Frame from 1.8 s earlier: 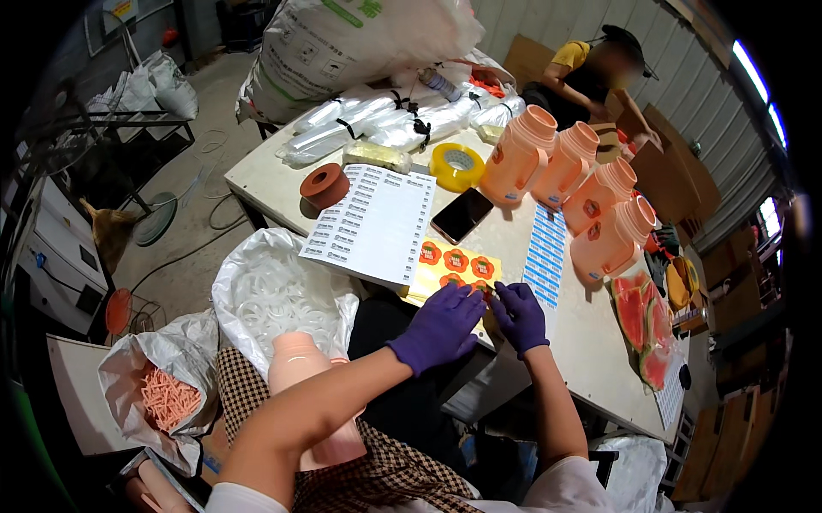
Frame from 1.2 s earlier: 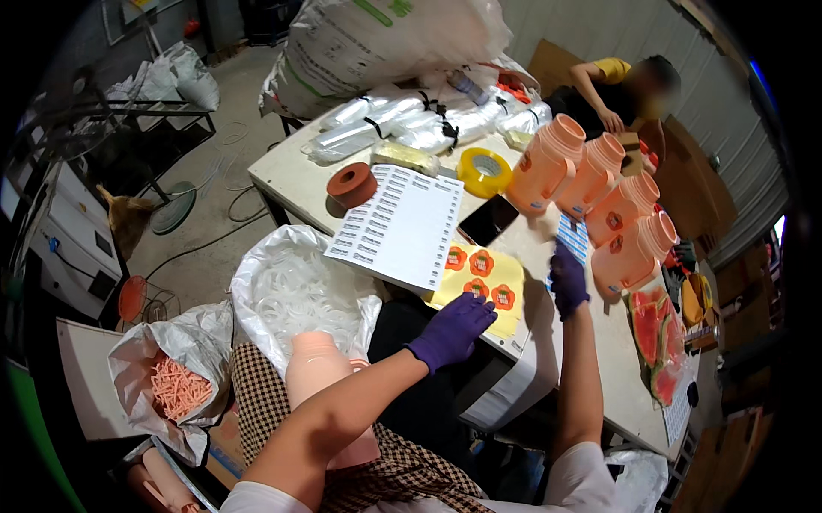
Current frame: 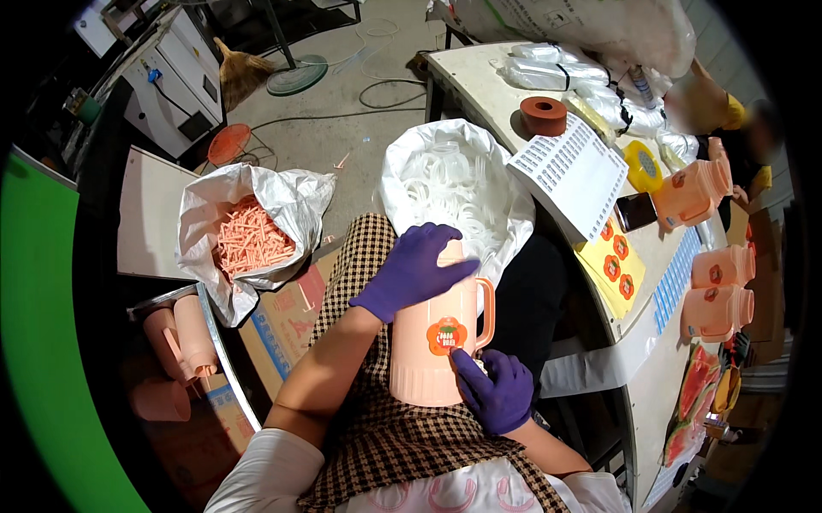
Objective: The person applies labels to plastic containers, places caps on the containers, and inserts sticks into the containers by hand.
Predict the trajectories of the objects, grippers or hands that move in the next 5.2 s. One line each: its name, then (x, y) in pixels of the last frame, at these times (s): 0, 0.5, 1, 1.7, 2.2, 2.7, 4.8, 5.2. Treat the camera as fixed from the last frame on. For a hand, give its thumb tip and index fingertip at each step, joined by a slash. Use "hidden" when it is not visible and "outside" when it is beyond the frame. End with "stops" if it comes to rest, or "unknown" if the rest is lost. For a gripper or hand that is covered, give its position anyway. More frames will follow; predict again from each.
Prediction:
pink plastic jug: (434, 331) (436, 328) (433, 319) (443, 325) (451, 329) (446, 331) hidden hidden
pink plastic jug: (194, 335) (194, 335) (194, 335) (194, 335) (194, 335) (194, 335) (192, 331) (223, 339)
left hand: (463, 262)/(455, 237) (422, 255)/(417, 206) (420, 232)/(414, 228) (467, 245)/(462, 242) (492, 245)/(455, 253) (483, 244)/(448, 255) (193, 352)/(209, 362) (240, 378)/(217, 351)
right hand: (465, 372)/(459, 351) (533, 369)/(541, 337) (598, 164)/(596, 162) (617, 210)/(620, 191) (481, 344)/(482, 321) (471, 342)/(472, 317) (640, 271)/(648, 249) (437, 356)/(417, 350)

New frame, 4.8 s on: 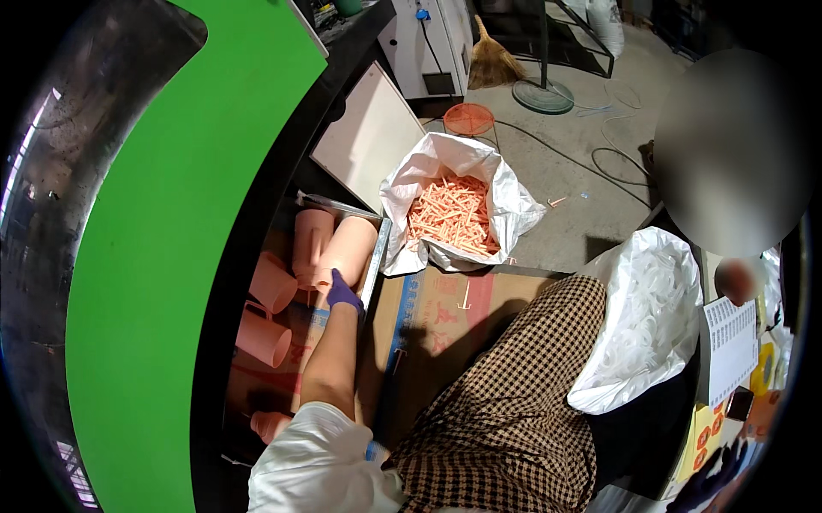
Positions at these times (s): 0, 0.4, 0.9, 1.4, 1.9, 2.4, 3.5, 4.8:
pink plastic jug: (347, 251) (425, 294) (500, 334) (481, 252) (489, 280) (508, 323) (505, 316) (593, 367)
left hand: (336, 268)/(340, 285) (405, 333)/(407, 298) (535, 377)/(538, 336) (487, 250)/(450, 185) (487, 297)/(463, 236) (513, 348)/(513, 307) (533, 365)/(550, 321) (548, 404)/(567, 426)
right hand: (715, 452)/(730, 439) (577, 424)/(576, 412) (496, 383)/(516, 350) (537, 349)/(548, 316) (643, 346)/(647, 345) (624, 341)/(641, 315) (526, 353)/(524, 345) (680, 502)/(682, 505)

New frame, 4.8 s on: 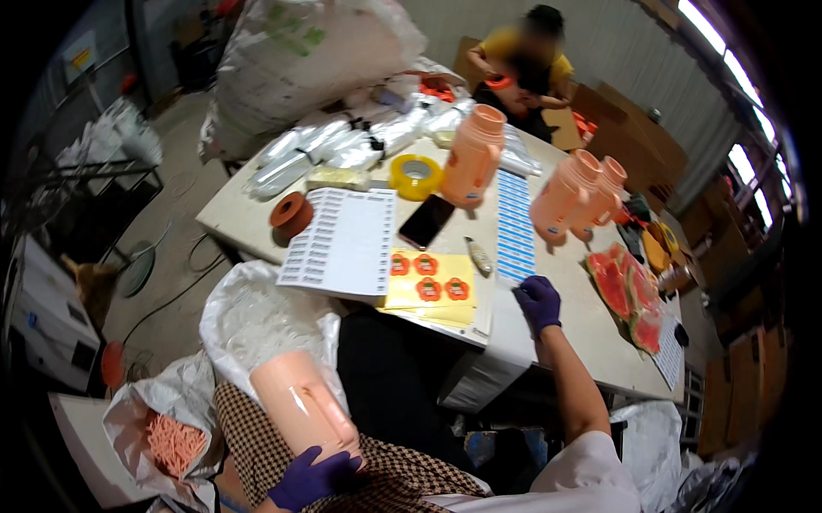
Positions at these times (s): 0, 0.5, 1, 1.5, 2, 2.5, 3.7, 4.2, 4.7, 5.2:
pink plastic jug: (304, 408) (315, 411) (303, 415) (314, 432) (323, 421) (323, 421) (299, 427) (319, 422) (313, 437) (308, 431)
orange flower sticker: (429, 290) (429, 290) (429, 290) (429, 290) (429, 290) (432, 291) (303, 429) (314, 424) (352, 438) hidden
small blue label: hidden (300, 364) (280, 361) hidden hidden hidden hidden hidden hidden hidden
left hand: (328, 457)/(350, 451) (332, 457)/(366, 459) (307, 475)/(315, 465) (268, 381)/(273, 360) (360, 348)/(377, 318) (445, 332)/(446, 307) (298, 403)/(282, 373) (322, 401)/(287, 355) (284, 374)/(274, 355) (284, 373)/(280, 367)
right hand: (519, 291)/(525, 286) (300, 358)/(299, 349) (282, 359)/(278, 326) (445, 321)/(442, 308) (478, 264)/(474, 244) (448, 293)/(443, 280) (365, 444)/(340, 431) (394, 437)/(372, 414) (387, 216)/(386, 207) (369, 203)/(370, 197)

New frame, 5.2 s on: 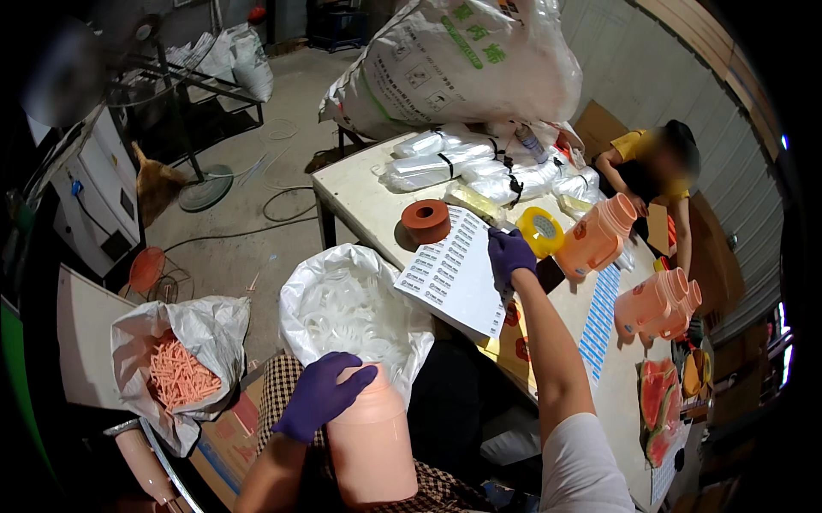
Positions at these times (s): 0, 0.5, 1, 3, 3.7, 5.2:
pink plastic jug: (369, 436) (382, 442) (383, 438) hidden hidden (652, 309)
pink plastic jug: hidden hidden hidden outside outside (241, 475)
small printed label: hidden (466, 381) (387, 434) hidden hidden hidden
left hand: (371, 374)/(363, 364) (381, 374)/(376, 369) (383, 369)/(379, 368) (220, 458)/(226, 455) outside (297, 494)/(275, 470)
right hand: (494, 238)/(494, 232) (471, 404)/(468, 382) (407, 451)/(396, 438) unknown

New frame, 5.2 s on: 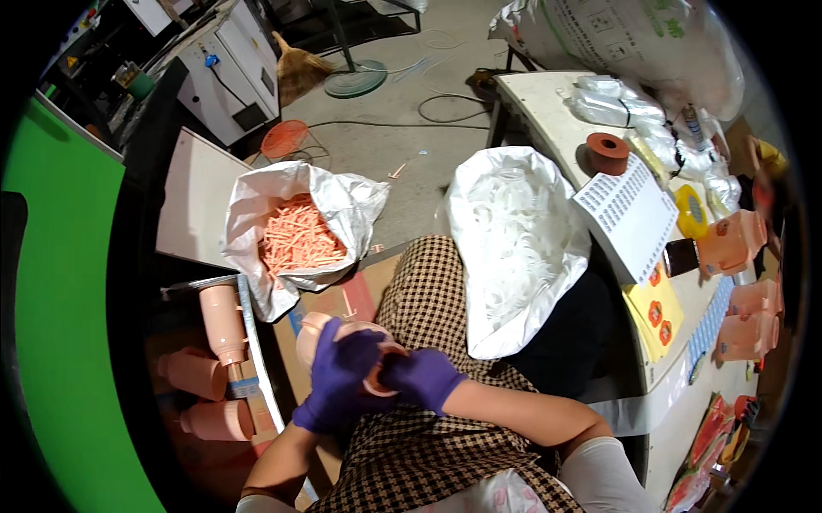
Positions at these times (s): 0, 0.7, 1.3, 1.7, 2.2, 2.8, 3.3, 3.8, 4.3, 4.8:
pink plastic jug: (344, 349) (319, 301) (349, 330) (347, 329) (429, 282) (477, 315) (475, 316) (484, 321) (491, 320) (492, 325)
strip of blue labels: (709, 323) (709, 323) (709, 323) (709, 323) (709, 323) (709, 323) (694, 332) (686, 340) stops
small blue label: hidden hidden hidden hidden hidden hidden hidden hidden (583, 328) (521, 278)
left hand: (396, 384)/(388, 350) (339, 335)/(290, 275) (389, 361)/(373, 305) (398, 361)/(385, 307) (433, 401)/(458, 370) (450, 374)/(484, 387) (450, 387)/(482, 382) (468, 396)/(499, 414) (476, 388)/(509, 416) (473, 389)/(506, 420)
right hand: (391, 384)/(380, 377) (533, 257)/(535, 244) (378, 370)/(366, 352) (377, 345)/(372, 331) (608, 374)/(615, 358) (676, 375)/(688, 364) (650, 394)/(667, 382) (651, 408)/(658, 407) (594, 325)/(596, 325) (523, 283)/(534, 277)

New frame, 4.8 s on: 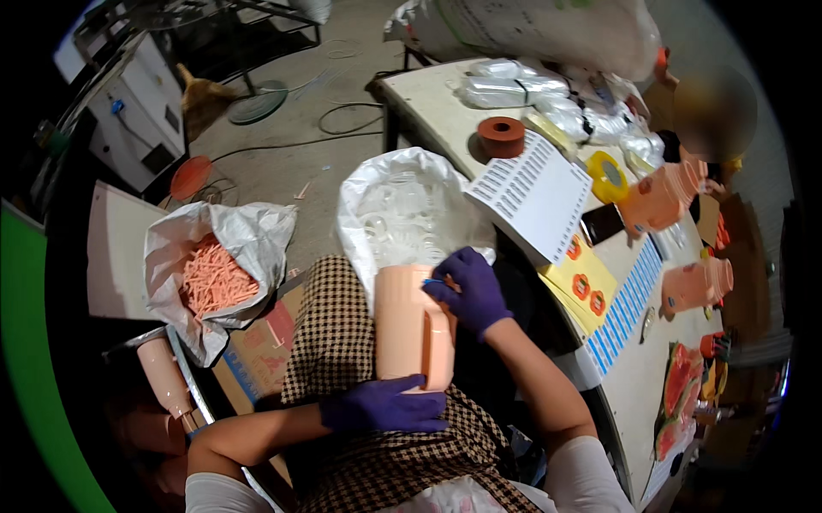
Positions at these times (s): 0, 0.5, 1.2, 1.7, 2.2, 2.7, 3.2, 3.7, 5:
pink plastic jug: (415, 331) (386, 338) (417, 360) (418, 344) (418, 344) (418, 344) (416, 347) (406, 346) (415, 360)
small utility knife: (649, 323) (649, 323) (643, 331) hidden hidden hidden (469, 369) hidden hidden
orange flower sticker: (573, 249) (573, 249) (573, 249) (573, 249) (651, 224) (436, 350) (438, 351) (421, 352) hidden
left hand: (407, 398)/(447, 423) (329, 317)/(329, 298) (444, 277)/(478, 266) (543, 315)/(563, 290) (551, 313)/(573, 295) (363, 302)/(372, 281) (441, 343)/(441, 288) (394, 268)/(386, 241) (427, 286)/(430, 273)
right hand: (429, 287)/(440, 278) (469, 372)/(459, 350) (642, 335)/(646, 314) (573, 282)/(575, 267) (646, 253)/(650, 234) (450, 384)/(444, 366) (456, 383)/(446, 366) (552, 363)/(561, 336) (504, 349)/(502, 322)

